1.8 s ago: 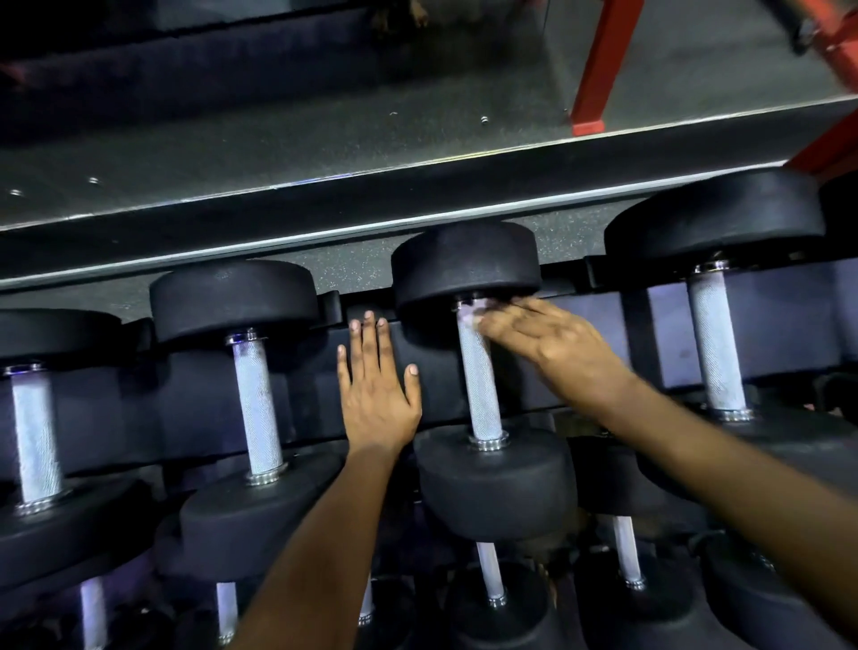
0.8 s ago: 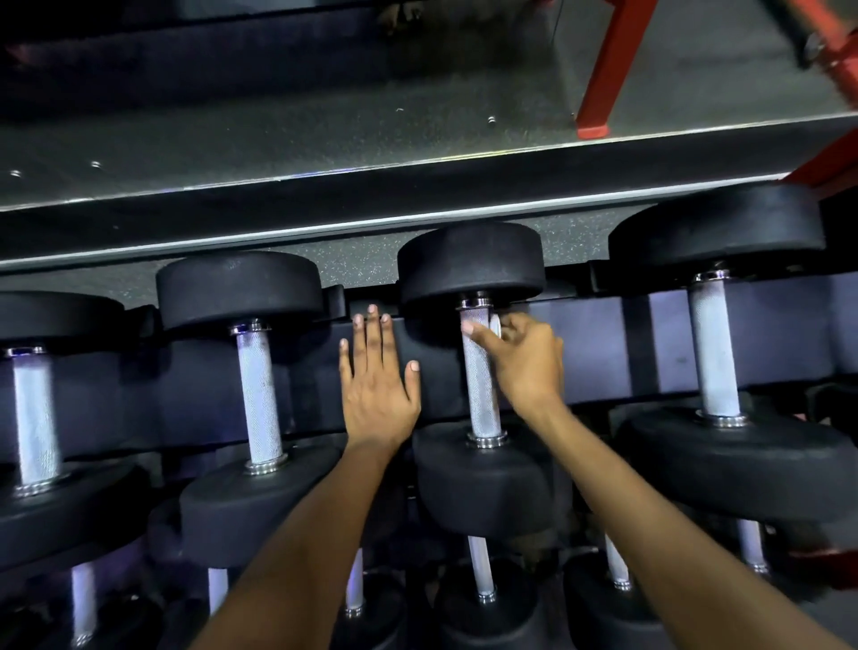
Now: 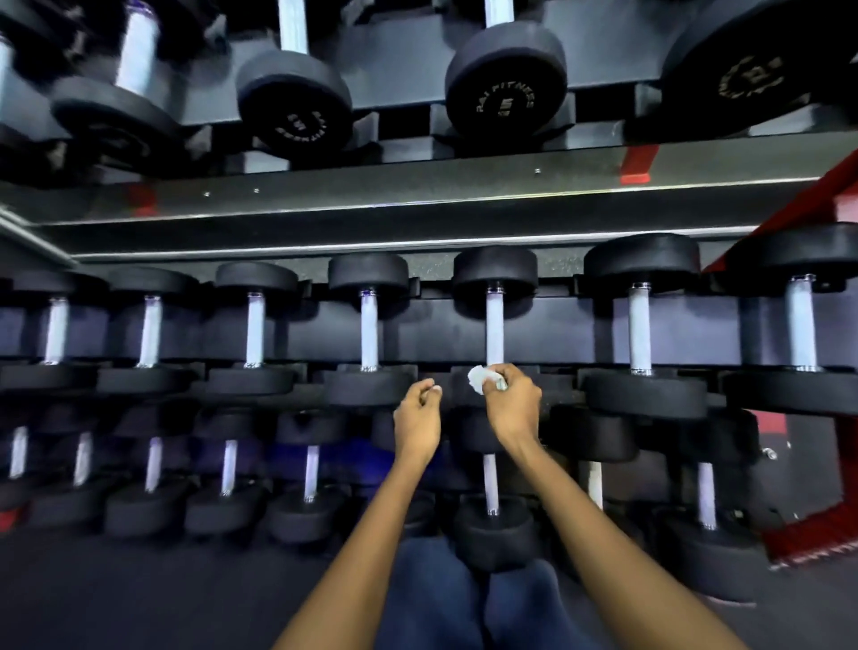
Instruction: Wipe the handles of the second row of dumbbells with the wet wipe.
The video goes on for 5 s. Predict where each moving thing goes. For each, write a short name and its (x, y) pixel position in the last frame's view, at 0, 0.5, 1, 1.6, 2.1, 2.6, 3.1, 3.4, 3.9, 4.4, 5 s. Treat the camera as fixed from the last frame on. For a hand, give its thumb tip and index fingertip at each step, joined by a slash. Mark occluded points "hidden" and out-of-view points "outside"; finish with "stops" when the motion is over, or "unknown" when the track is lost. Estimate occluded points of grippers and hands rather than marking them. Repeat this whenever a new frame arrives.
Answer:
white wet wipe: (484, 379) (397, 367) (389, 342) (396, 350) (385, 365) (378, 364) (337, 367) (351, 364) (394, 356) (355, 364) (385, 358)
left hand: (436, 389)/(436, 384) (325, 390)/(330, 386) (306, 341)/(297, 325) (340, 327)/(331, 305) stops
right hand: (493, 381)/(485, 374) (402, 373)/(395, 362) (391, 345)/(391, 337) (391, 353)/(393, 350) (382, 369)/(370, 365) (372, 372)/(368, 372) (342, 356)/(339, 352) (360, 368)/(353, 372) (393, 361)/(378, 355) (365, 380)/(357, 361) (383, 366)/(371, 356)

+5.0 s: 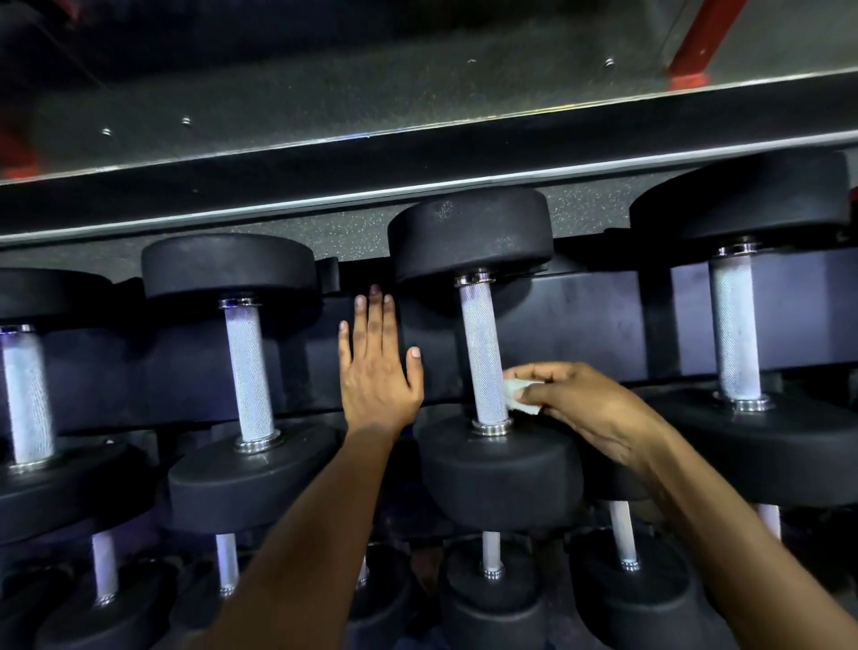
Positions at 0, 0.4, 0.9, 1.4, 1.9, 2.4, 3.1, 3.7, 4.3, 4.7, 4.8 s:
white wet wipe: (521, 395) (516, 392) (510, 353) (489, 292) (472, 300) (455, 308) (471, 366) (488, 425) (485, 386) (503, 359) (498, 298)
right hand: (517, 410)/(492, 394) (514, 412)/(486, 396) (511, 346)/(493, 342) (511, 316)/(489, 304) (511, 377)/(491, 374) (502, 349)/(486, 336) (468, 380)/(460, 372) (522, 420)/(487, 427) (509, 376)/(475, 363) (517, 366)/(482, 357) (497, 320)/(473, 296)

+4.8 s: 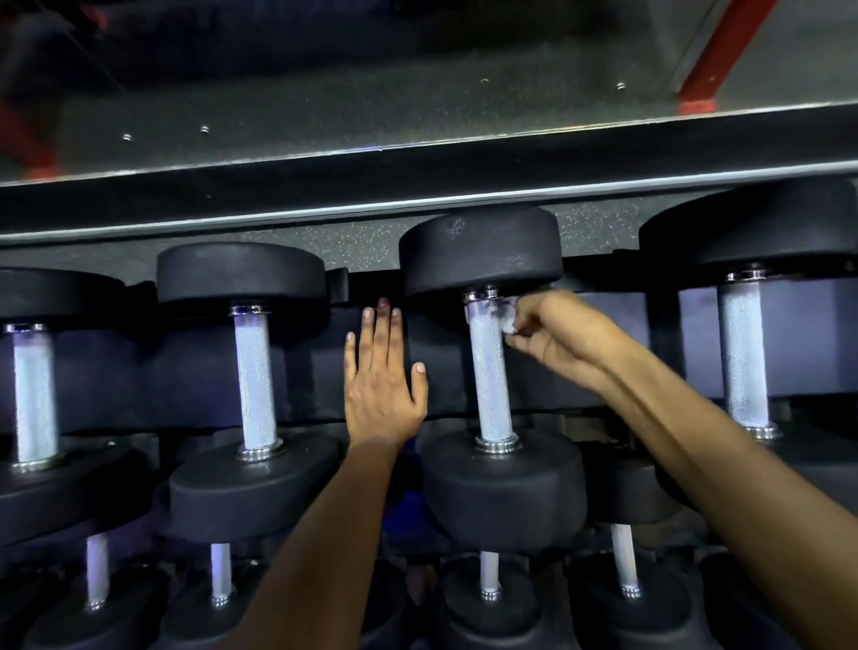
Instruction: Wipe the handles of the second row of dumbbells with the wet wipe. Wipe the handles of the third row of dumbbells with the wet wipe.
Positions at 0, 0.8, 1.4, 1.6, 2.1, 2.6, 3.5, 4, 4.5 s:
white wet wipe: (505, 315) (475, 309) (453, 305) (511, 297) (458, 314) (500, 314) (484, 330) (472, 342) hidden
left hand: (414, 363)/(387, 312) (413, 363)/(386, 311) (414, 364)/(387, 312) (413, 363)/(387, 313) (413, 362)/(387, 311) (414, 363)/(387, 313) (415, 365)/(388, 313) (399, 361)/(402, 348) (461, 522)/(523, 550)
right hand: (504, 337)/(481, 312) (440, 316)/(451, 308) (440, 319)/(448, 303) (490, 305)/(502, 316) (513, 318)/(473, 313) (534, 328)/(515, 311) (460, 318)/(457, 309) (493, 343)/(473, 325) unknown

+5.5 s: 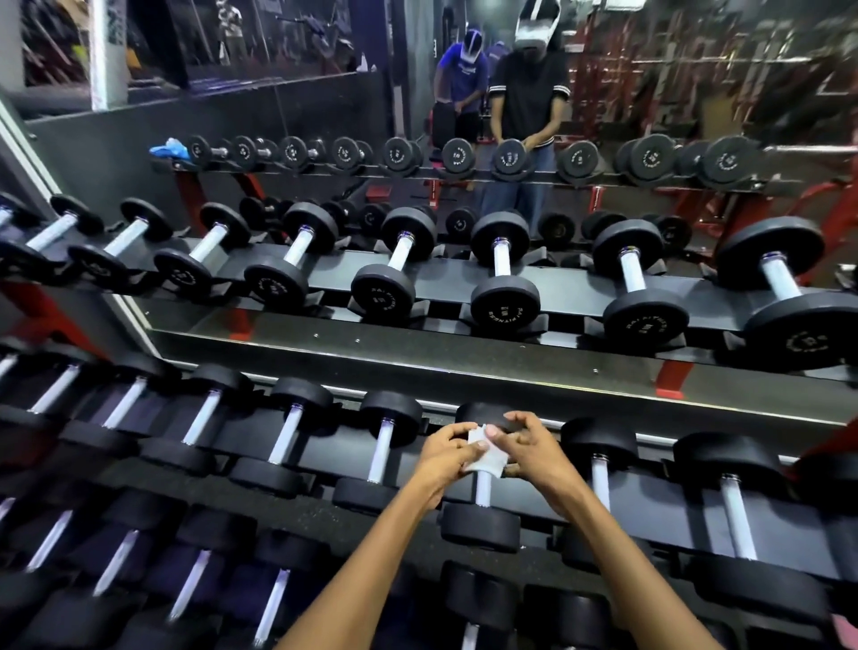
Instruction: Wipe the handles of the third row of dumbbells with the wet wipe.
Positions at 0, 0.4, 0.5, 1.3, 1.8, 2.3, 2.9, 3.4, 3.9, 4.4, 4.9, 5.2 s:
white wet wipe: (487, 452) (489, 441) (490, 441) (481, 446) (466, 439) (439, 436) (402, 475) (374, 482) (373, 479) (378, 477) (359, 469) (395, 481)
left hand: (484, 444)/(482, 432) (467, 447)/(478, 441) (469, 450)/(483, 446) (471, 447)/(479, 435) (458, 443)/(461, 432) (412, 446)/(412, 437) (344, 443)/(338, 424) (359, 449)/(356, 427) stops
right hand: (490, 438)/(500, 423) (503, 433)/(513, 432) (502, 436)/(508, 436) (479, 454)/(477, 433) (466, 440)/(469, 435) (443, 437)/(437, 438) (406, 480)/(405, 471) (384, 486)/(376, 482) (384, 486)/(375, 482) (376, 479)/(375, 477) (366, 474)/(355, 476) (404, 481)/(392, 472)

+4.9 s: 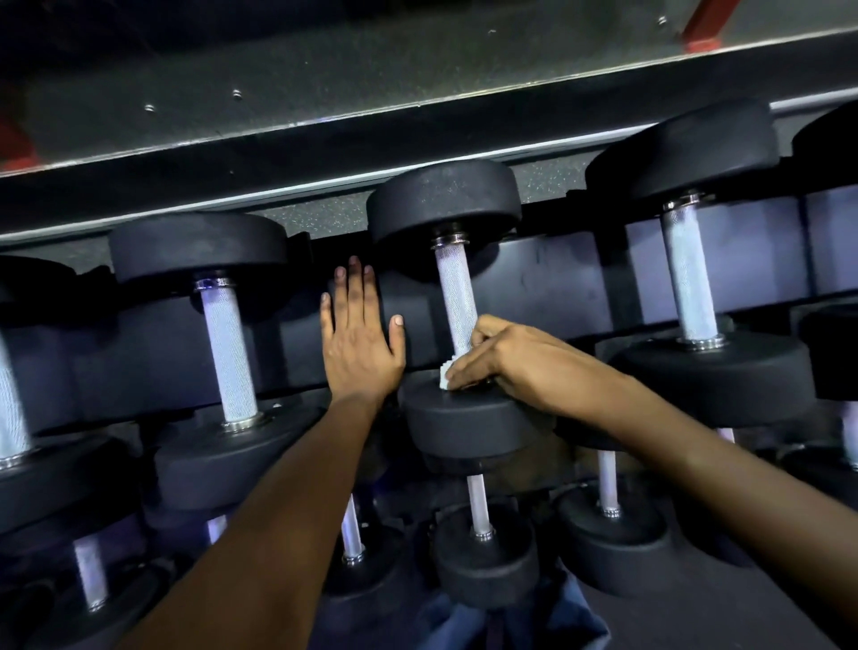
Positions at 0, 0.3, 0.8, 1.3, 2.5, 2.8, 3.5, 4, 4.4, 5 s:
white wet wipe: (448, 373) (518, 355) (451, 368) (498, 357) (438, 284) (438, 284) (450, 265) (460, 248) (445, 273) (477, 305)
right hand: (476, 382)/(443, 387) (535, 348)/(502, 339) (481, 385)/(445, 356) (480, 368)/(472, 353) (476, 294)/(449, 286) (475, 300)/(457, 303) (438, 327)/(428, 318) (476, 271)/(464, 264) (471, 290)/(453, 286) (484, 298)/(465, 294)

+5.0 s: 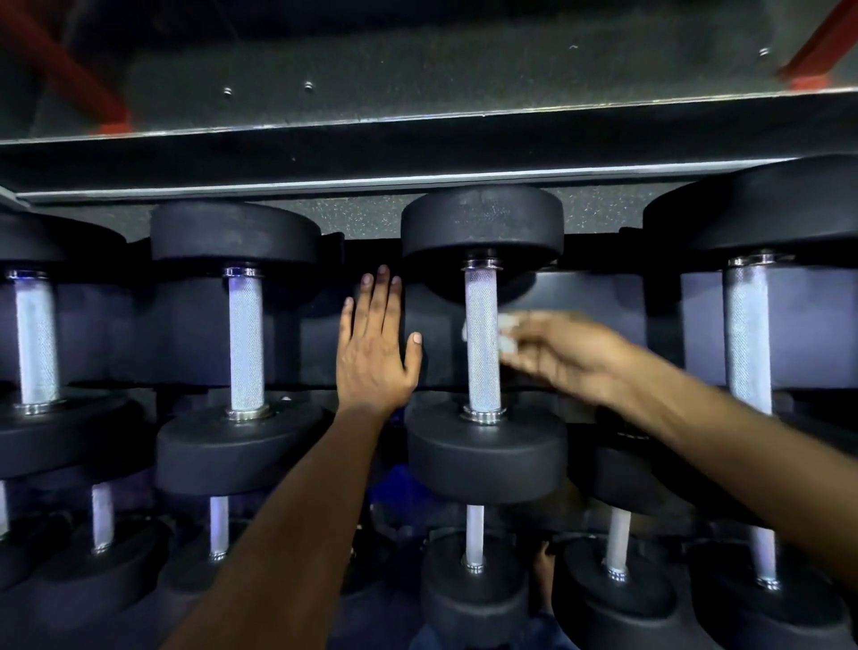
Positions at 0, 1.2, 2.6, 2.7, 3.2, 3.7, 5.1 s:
white wet wipe: (501, 335) (508, 397) (504, 274) (513, 281) (449, 276) (529, 295) hidden
right hand: (510, 329)/(490, 322) (502, 392)/(498, 395) (477, 279)/(506, 285) (493, 279)/(503, 279) (501, 290)/(476, 285) (527, 298)/(506, 288) (445, 275)/(467, 278)

